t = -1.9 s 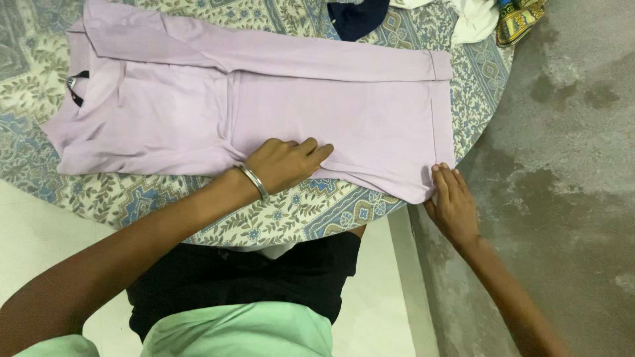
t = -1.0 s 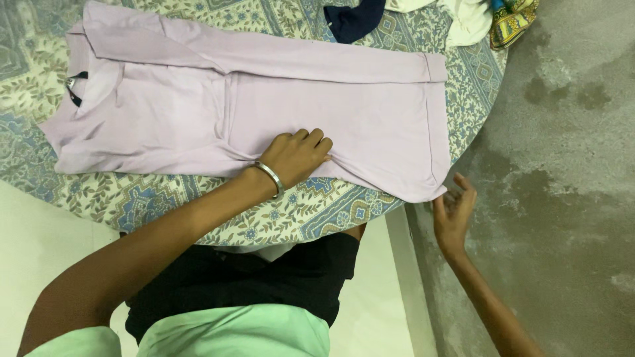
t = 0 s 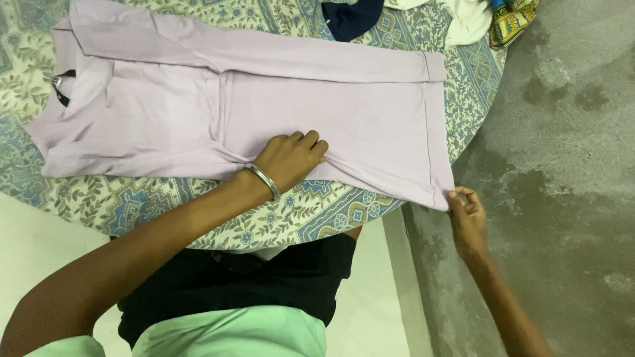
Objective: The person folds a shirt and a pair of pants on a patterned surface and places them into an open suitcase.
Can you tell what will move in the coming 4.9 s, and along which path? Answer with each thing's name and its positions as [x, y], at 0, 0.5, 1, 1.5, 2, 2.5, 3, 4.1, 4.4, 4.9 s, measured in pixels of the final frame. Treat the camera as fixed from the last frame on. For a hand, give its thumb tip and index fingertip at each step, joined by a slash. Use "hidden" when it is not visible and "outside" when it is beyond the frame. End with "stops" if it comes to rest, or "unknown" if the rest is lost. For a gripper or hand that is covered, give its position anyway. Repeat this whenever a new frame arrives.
lilac long-sleeved shirt: [253, 113] [249, 107] [252, 109] [256, 107] [255, 110] [255, 110] [244, 104] [257, 112] [259, 102] [258, 112]
left hand: [320, 162]/[315, 151] [317, 152]/[308, 151] [312, 154]/[309, 147] [299, 139]/[309, 130] [310, 193]/[312, 148] [203, 129]/[202, 75] [197, 106]/[177, 73] [209, 115]/[179, 57] [326, 78]/[312, 51] [452, 74]/[436, 59]
right hand: [451, 195]/[451, 191] [456, 163]/[456, 161] [453, 163]/[447, 163] [450, 141]/[458, 141] [380, 163]/[383, 132] [340, 150]/[338, 134] [254, 177]/[244, 141] [374, 156]/[385, 134] [413, 161]/[444, 151] [436, 174]/[438, 183]

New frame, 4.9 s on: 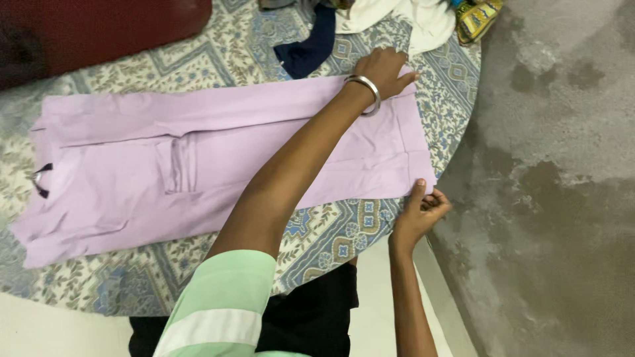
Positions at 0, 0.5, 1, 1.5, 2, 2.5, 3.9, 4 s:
lilac long-sleeved shirt: [230, 159] [221, 156] [216, 150] [216, 154] [220, 153] [218, 153] [220, 160] [221, 160]
left hand: [418, 77]/[399, 66] [388, 70]/[398, 55] [418, 158]/[418, 148] [415, 145]/[408, 137] [415, 131]/[413, 129] [400, 160]/[394, 151] [390, 75]/[379, 62] [389, 75]/[378, 65]
right hand: [421, 182]/[429, 190] [416, 182]/[428, 176] [424, 181]/[423, 173] [422, 174]/[422, 177] [417, 184]/[426, 172] [433, 187]/[437, 177] [418, 169]/[429, 170] [420, 169]/[429, 168]

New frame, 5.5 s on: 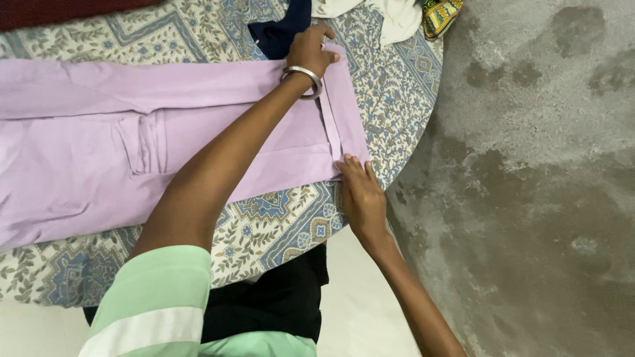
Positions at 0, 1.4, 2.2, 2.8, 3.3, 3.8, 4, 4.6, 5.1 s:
lilac long-sleeved shirt: [184, 141] [167, 139] [172, 140] [157, 145] [96, 158] [85, 171] [85, 166] [39, 176] [92, 154]
left hand: [337, 59]/[330, 39] [349, 95]/[341, 60] [365, 70]/[336, 64] [332, 53]/[320, 49] [253, 52]/[242, 53] [192, 57]/[175, 62] [183, 54]/[168, 56] [231, 54]/[224, 48] [251, 52]/[254, 54]
right hand: [345, 175]/[341, 162] [352, 157]/[368, 155] [339, 164]/[356, 154] [335, 173]/[343, 158] [276, 203]/[262, 183] [195, 212]/[176, 196] [182, 217]/[163, 199] [267, 211]/[250, 179] [282, 201]/[277, 194]

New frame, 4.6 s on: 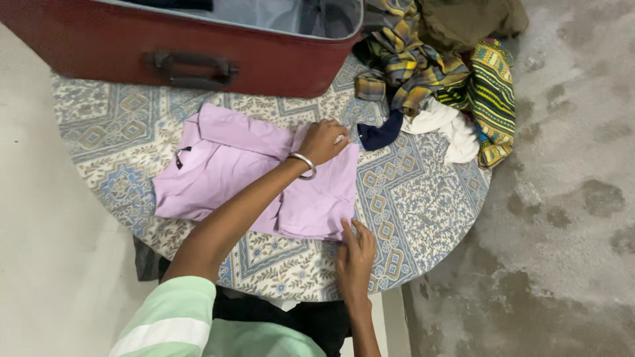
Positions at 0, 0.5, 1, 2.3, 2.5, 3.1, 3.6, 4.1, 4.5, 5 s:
left hand: [348, 142]/[344, 137] [353, 143]/[354, 145] [352, 160]/[363, 145] [323, 174]/[322, 149] [326, 166]/[324, 151] [352, 177]/[361, 152] [334, 175]/[340, 153] [325, 161]/[323, 133] [315, 190]/[311, 160] [313, 197]/[314, 179]
right hand: [346, 246]/[345, 219] [354, 245]/[353, 238] [357, 238]/[366, 224] [317, 203]/[327, 180] [320, 203]/[327, 185] [310, 212]/[318, 188] [313, 209]/[321, 187] [305, 207]/[312, 185] [324, 187]/[323, 174] [319, 171]/[320, 161]

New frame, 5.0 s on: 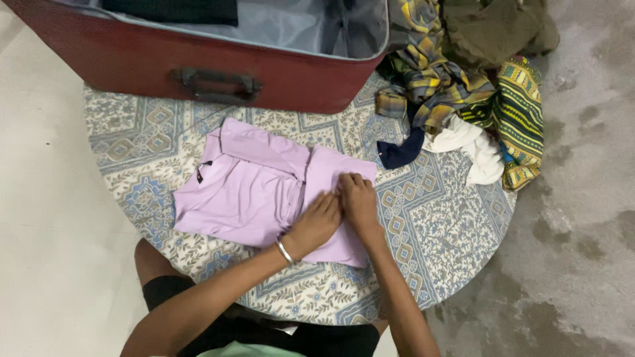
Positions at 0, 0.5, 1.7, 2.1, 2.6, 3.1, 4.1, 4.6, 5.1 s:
lilac long-sleeved shirt: [278, 194] [278, 194] [278, 194] [278, 194] [278, 194] [278, 194] [291, 198] [290, 197] [325, 192]
left hand: [335, 215]/[336, 196] [353, 240]/[341, 207] [363, 238]/[354, 213] [363, 239]/[353, 214] [355, 239]/[349, 215] [219, 193]/[205, 179] [208, 211]/[193, 204] [204, 203]/[203, 209] [316, 232]/[313, 224]
right hand: [341, 188]/[343, 178] [324, 182]/[320, 171] [330, 189]/[327, 171] [325, 187]/[334, 158] [319, 180]/[335, 152] [286, 150]/[291, 126] [251, 126]/[241, 117] [260, 126]/[250, 117] [335, 116]/[332, 106]

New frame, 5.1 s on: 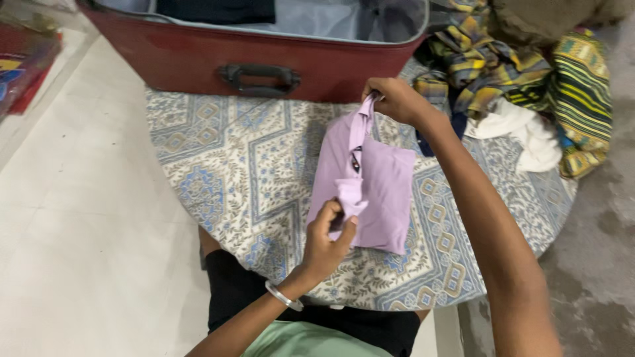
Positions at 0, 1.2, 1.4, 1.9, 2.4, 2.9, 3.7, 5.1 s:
lilac long-sleeved shirt: [362, 183] [385, 189] [386, 192] [389, 197] [389, 197] [387, 196] [389, 196] [392, 194]
left hand: [355, 222]/[352, 214] [416, 265]/[420, 258] [409, 228]/[406, 211] [379, 226]/[364, 192] [378, 226]/[364, 194] [378, 225]/[363, 193] [379, 224]/[363, 193] [381, 142]/[370, 133]
right hand: [371, 106]/[368, 97] [422, 164]/[439, 140] [418, 153]/[422, 141] [356, 169]/[355, 145] [413, 151]/[424, 134] [437, 150]/[438, 153] [428, 146]/[437, 147] [426, 161]/[435, 143]

